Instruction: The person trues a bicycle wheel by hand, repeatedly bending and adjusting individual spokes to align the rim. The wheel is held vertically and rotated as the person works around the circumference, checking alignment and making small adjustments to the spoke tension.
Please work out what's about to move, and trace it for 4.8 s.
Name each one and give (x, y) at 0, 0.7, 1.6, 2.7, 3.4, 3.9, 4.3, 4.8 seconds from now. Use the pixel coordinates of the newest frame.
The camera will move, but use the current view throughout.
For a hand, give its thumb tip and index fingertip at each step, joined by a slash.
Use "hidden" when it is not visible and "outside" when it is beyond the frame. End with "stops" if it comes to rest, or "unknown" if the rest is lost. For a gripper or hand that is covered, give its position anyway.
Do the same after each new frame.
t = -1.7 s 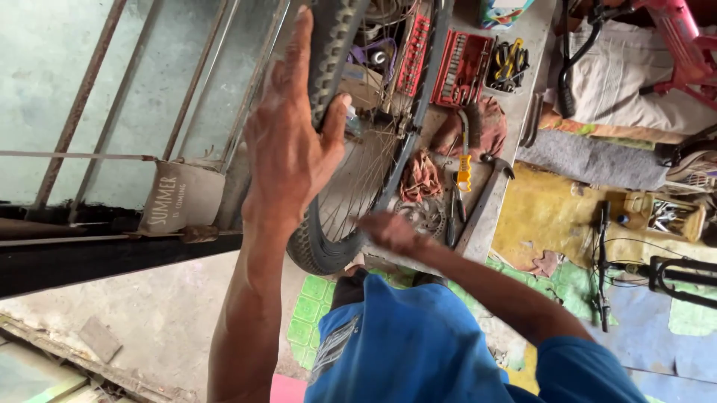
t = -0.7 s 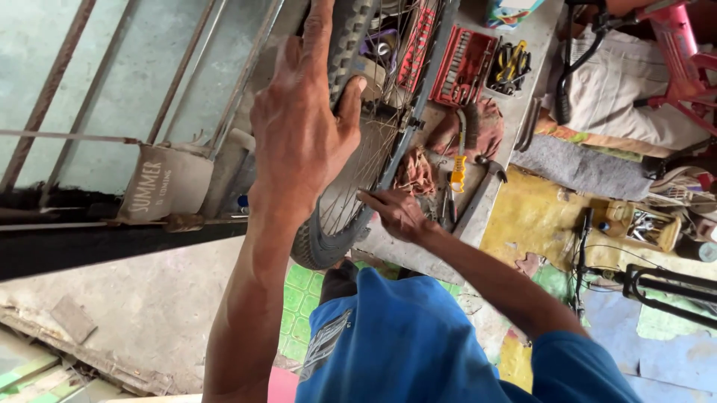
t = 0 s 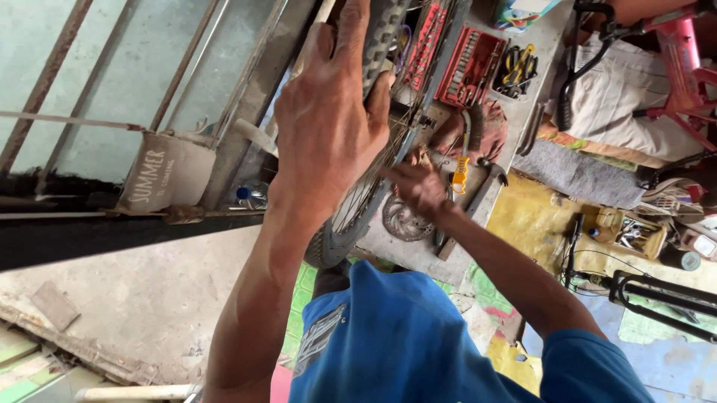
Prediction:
left hand: (390, 76)/outside (383, 84)/outside (398, 111)/(360, 4) (371, 78)/outside (380, 86)/outside (377, 100)/(334, 11) (388, 99)/(357, 1) (400, 77)/outside
right hand: (393, 188)/(376, 173) (359, 223)/(349, 203) (400, 192)/(395, 186) (382, 206)/(362, 192) (364, 204)/(354, 202) (383, 214)/(367, 211) (379, 217)/(364, 201) (377, 225)/(364, 212)

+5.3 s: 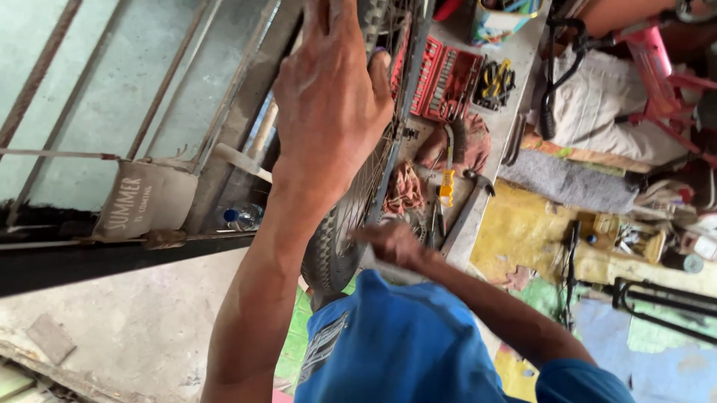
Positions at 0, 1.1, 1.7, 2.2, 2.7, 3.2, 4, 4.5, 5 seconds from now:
bicycle wheel with knobby black tire: (367, 125) (368, 114) (377, 112) (378, 118) (379, 117) (384, 117) (375, 116) (385, 114) (388, 117)
right hand: (371, 237)/(356, 228) (375, 191)/(351, 162) (357, 227)/(340, 206) (374, 206)/(358, 183) (385, 182)/(379, 166) (382, 197)/(377, 187) (392, 171)/(372, 148) (405, 167)/(402, 143) (392, 173)/(392, 147)

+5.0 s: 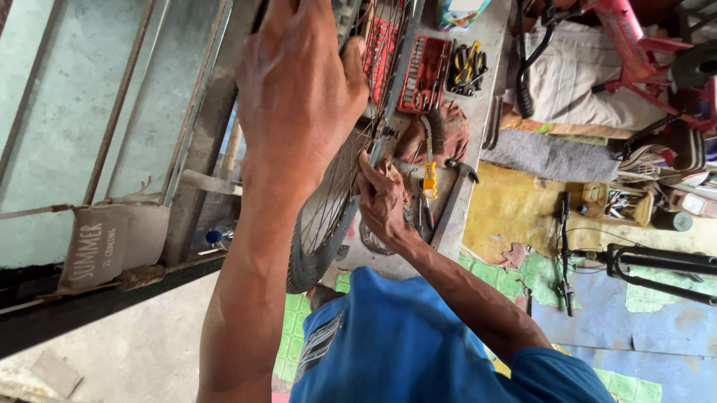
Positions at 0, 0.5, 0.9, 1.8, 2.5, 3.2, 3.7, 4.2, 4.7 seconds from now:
bicycle wheel with knobby black tire: (350, 125) (349, 126) (345, 126) (350, 129) (344, 128) (344, 131) (337, 131) (334, 133) (333, 138)
left hand: (357, 41)/(324, 6) (354, 46)/outside (343, 52)/(309, 1) (360, 52)/outside (342, 57)/outside (332, 62)/outside (318, 62)/outside (325, 67)/outside (332, 84)/outside
right hand: (366, 176)/(363, 151) (367, 176)/(363, 154) (366, 184)/(357, 158) (360, 184)/(349, 164) (369, 184)/(361, 170) (346, 178)/(338, 183) (345, 176)/(346, 185) (346, 178)/(349, 187) (352, 182)/(356, 191)

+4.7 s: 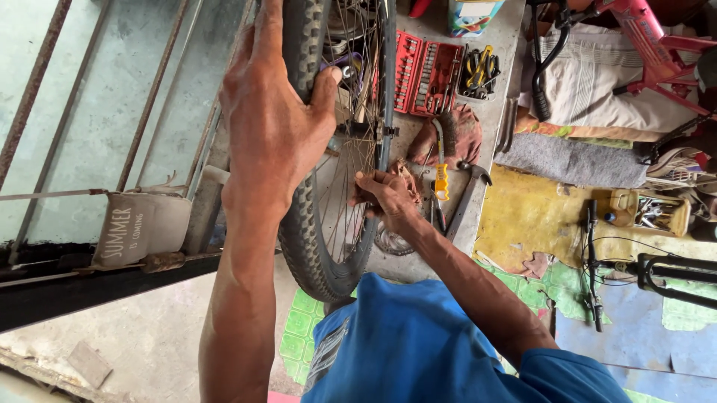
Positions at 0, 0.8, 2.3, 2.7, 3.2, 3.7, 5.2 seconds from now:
bicycle wheel with knobby black tire: (338, 130) (340, 126) (345, 127) (347, 130) (351, 127) (347, 127) (357, 126)
left hand: (330, 74)/outside (337, 66)/outside (344, 75)/outside (353, 76)/outside (360, 74)/outside (350, 73)/outside (371, 81)/outside
right hand: (360, 177)/(365, 186) (379, 176)/(368, 172) (367, 176)/(374, 168) (366, 175)/(376, 170) (369, 174)/(376, 169) (368, 177)/(366, 179) (373, 188)/(374, 185)

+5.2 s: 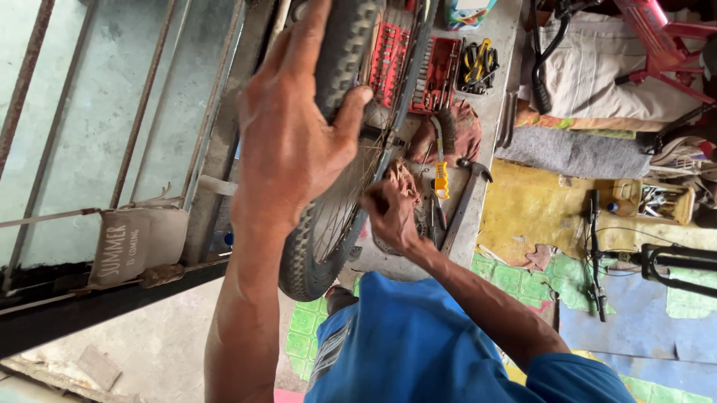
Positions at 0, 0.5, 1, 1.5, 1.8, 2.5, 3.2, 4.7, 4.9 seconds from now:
bicycle wheel with knobby black tire: (353, 132) (318, 111) (293, 113) (283, 99) (282, 95) (284, 97) (286, 98) (283, 105) (284, 105)
left hand: (365, 91)/outside (260, 75)/outside (180, 76)/(123, 14) (166, 66)/(105, 12) (203, 107)/(171, 92) (282, 179)/(266, 175) (268, 157)/(280, 173) (268, 157)/(280, 180) (268, 157)/(279, 181)
right hand: (372, 190)/(373, 187) (383, 198)/(384, 196) (375, 196)/(375, 193) (357, 188)/(357, 187) (347, 182)/(345, 175) (334, 194)/(332, 193) (309, 170)/(311, 164) (295, 150)/(297, 159) (295, 151)/(294, 157)

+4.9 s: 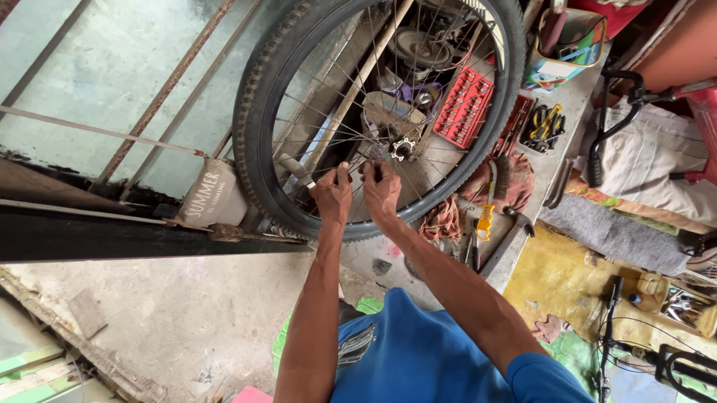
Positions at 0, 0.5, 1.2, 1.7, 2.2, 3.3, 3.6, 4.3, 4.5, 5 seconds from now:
bicycle wheel with knobby black tire: (380, 112) (378, 112) (377, 112) (377, 114) (378, 114) (433, 140) (452, 143) (457, 137) (443, 135) (440, 138)
left hand: (345, 155)/(345, 179) (346, 153)/(347, 176) (344, 153)/(348, 171) (346, 156)/(349, 174) (289, 136)/(254, 117) (416, 148)/(383, 96) (475, 133)/(460, 68) (487, 108)/(477, 31) (472, 106)/(461, 45) (460, 112)/(448, 46)
right hand: (369, 156)/(365, 161) (375, 154)/(367, 161) (352, 176)/(344, 155) (368, 182)/(377, 170) (432, 232)/(445, 221) (444, 212)/(445, 199) (454, 185)/(459, 174) (393, 250)/(379, 229) (426, 220)/(417, 194) (426, 215)/(421, 188)

